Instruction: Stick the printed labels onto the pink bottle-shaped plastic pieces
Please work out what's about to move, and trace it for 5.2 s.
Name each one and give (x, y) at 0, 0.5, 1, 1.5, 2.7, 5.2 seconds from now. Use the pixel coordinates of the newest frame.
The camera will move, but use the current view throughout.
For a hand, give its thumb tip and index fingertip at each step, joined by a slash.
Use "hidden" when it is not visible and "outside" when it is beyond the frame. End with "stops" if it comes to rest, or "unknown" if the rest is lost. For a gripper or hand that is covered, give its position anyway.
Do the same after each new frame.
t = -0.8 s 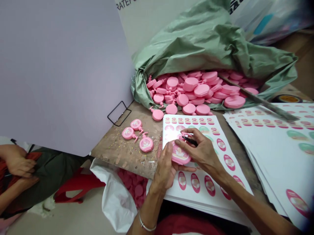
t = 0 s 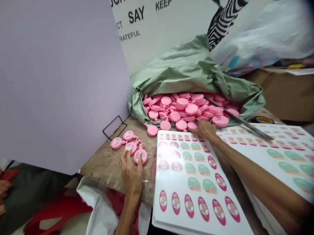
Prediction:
black tweezers: (181, 172) (181, 181) (188, 163) (189, 164) (191, 165) (186, 171)
pink plastic bottle piece: (192, 126) (179, 186) (167, 170) (168, 170) (165, 169) (170, 176)
round pink label: (177, 166) (177, 166) (177, 166) (177, 166) (178, 167) (170, 175)
left hand: (140, 156)/(132, 150) (174, 164)/(185, 171) (168, 159)/(170, 161) (172, 165)/(169, 163) (167, 163)/(164, 158) (176, 175)/(172, 165)
right hand: (188, 128)/(197, 125) (187, 192)/(171, 172) (184, 163)/(185, 164) (185, 163)/(187, 165) (182, 164)/(187, 165) (181, 168)/(182, 155)

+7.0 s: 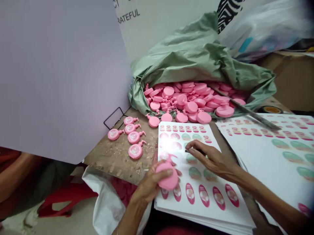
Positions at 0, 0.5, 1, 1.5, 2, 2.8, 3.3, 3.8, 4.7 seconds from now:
black tweezers: (189, 151) (181, 151) (181, 154) (180, 154) (186, 151) (188, 162) (185, 160) (185, 154) (190, 147)
pink plastic bottle piece: (167, 176) (158, 159) (163, 165) (164, 166) (165, 165) (167, 163) (166, 163) (164, 165) (136, 151)
pink plastic bottle piece: (154, 121) (154, 121) (154, 121) (154, 121) (154, 121) (154, 121) (154, 121) (154, 121) (159, 151)
round pink label: (164, 157) (164, 157) (164, 157) (168, 152) (170, 156) (166, 165) (166, 164) (163, 163) (136, 151)
left hand: (174, 169)/(175, 165) (159, 151)/(158, 146) (165, 154)/(166, 151) (165, 155)/(167, 150) unknown
right hand: (188, 155)/(185, 154) (176, 151)/(177, 152) (178, 151)/(179, 154) (173, 153)/(179, 154) (178, 151)/(177, 150) (172, 160)/(172, 157) (172, 159)/(171, 158) (175, 158)/(180, 151) unknown

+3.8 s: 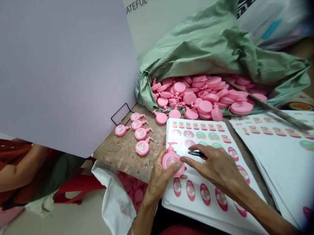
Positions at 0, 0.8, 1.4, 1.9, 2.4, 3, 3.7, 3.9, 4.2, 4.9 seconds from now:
black tweezers: (196, 153) (201, 146) (203, 142) (203, 141) (214, 148) (212, 152) (205, 143) (209, 140) (183, 111) (194, 127)
pink plastic bottle piece: (173, 163) (143, 148) stops
pink plastic bottle piece: (161, 118) (167, 148) (182, 149) (183, 149) (184, 150) (185, 152) (184, 152) (177, 154) (145, 135) (153, 125)
pink plastic bottle piece: (175, 115) (175, 115) (175, 115) (175, 115) (175, 115) (175, 115) (175, 115) (175, 115) (175, 114) (169, 140)
round pink label: (172, 162) (142, 147) stops
round pink label: (189, 143) (189, 143) (189, 143) (192, 142) (192, 149) (187, 153) (185, 151) (177, 153) (146, 134) hidden
left hand: (181, 161)/(176, 152) (164, 143)/(162, 138) (187, 140)/(184, 140) (186, 141)/(184, 140) unknown

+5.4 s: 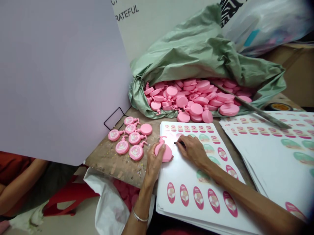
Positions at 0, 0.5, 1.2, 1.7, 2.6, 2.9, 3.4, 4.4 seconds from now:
black tweezers: (180, 144) (179, 140) (187, 146) (187, 150) (186, 150) (186, 150) (187, 151) hidden
pink plastic bottle piece: (164, 153) (165, 153) (165, 155) (167, 156) (168, 157) (168, 157) (167, 157) (130, 131)
round pink label: (170, 146) (169, 144) (171, 153) (167, 157) (168, 157) (168, 157) (166, 157) hidden
left hand: (165, 145)/(165, 143) (166, 145)/(165, 143) (154, 144)/(163, 141) (153, 144)/(167, 142) (154, 143)/(167, 142) (154, 143)/(167, 142) (171, 152)/(169, 146) (161, 133)/(161, 131)
right hand: (178, 143)/(179, 144) (172, 141)/(177, 142) (178, 147)/(174, 144) (173, 150)/(172, 148) (173, 151)/(172, 148) (173, 151)/(173, 148) (174, 150)/(177, 143) (178, 116)/(182, 122)

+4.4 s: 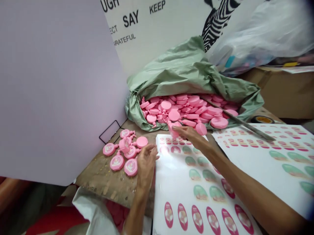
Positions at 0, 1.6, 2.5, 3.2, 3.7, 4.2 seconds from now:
black tweezers: hidden (184, 147) (192, 160) (190, 158) (192, 137) (183, 134)
pink plastic bottle piece: (173, 129) hidden (171, 164) (171, 163) (154, 161) (135, 154)
pink plastic bottle piece: hidden (177, 132) (177, 132) (177, 132) (177, 132) (169, 139)
round pink label: (176, 150) (176, 149) (172, 163) (171, 162) (155, 161) (135, 153)
right hand: (172, 130)/(176, 136) (179, 147)/(184, 147) (178, 158)/(175, 157) (177, 157)/(174, 154) (184, 138)/(187, 135) (174, 137)/(179, 143)

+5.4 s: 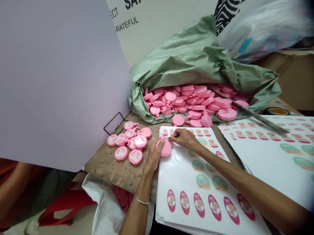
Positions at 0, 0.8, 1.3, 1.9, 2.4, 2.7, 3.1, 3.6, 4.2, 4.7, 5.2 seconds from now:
black tweezers: (174, 136) (181, 146) (181, 147) (181, 147) (180, 147) (181, 147) (180, 147) (181, 146) (182, 147) (173, 146) (184, 155)
round pink label: (166, 138) (161, 149) (161, 151) (161, 152) (161, 151) (161, 152) (161, 151) (162, 151) (162, 152) (161, 151) (164, 154)
right hand: (170, 137)/(175, 138) (169, 145)/(164, 143) (168, 147)/(166, 146) (167, 148)/(167, 146) (168, 148)/(167, 145) (168, 147)/(167, 145) (168, 147)/(167, 145) (168, 146)/(167, 145) (169, 145)/(168, 149) (174, 146)/(167, 141) (171, 158)/(165, 150)

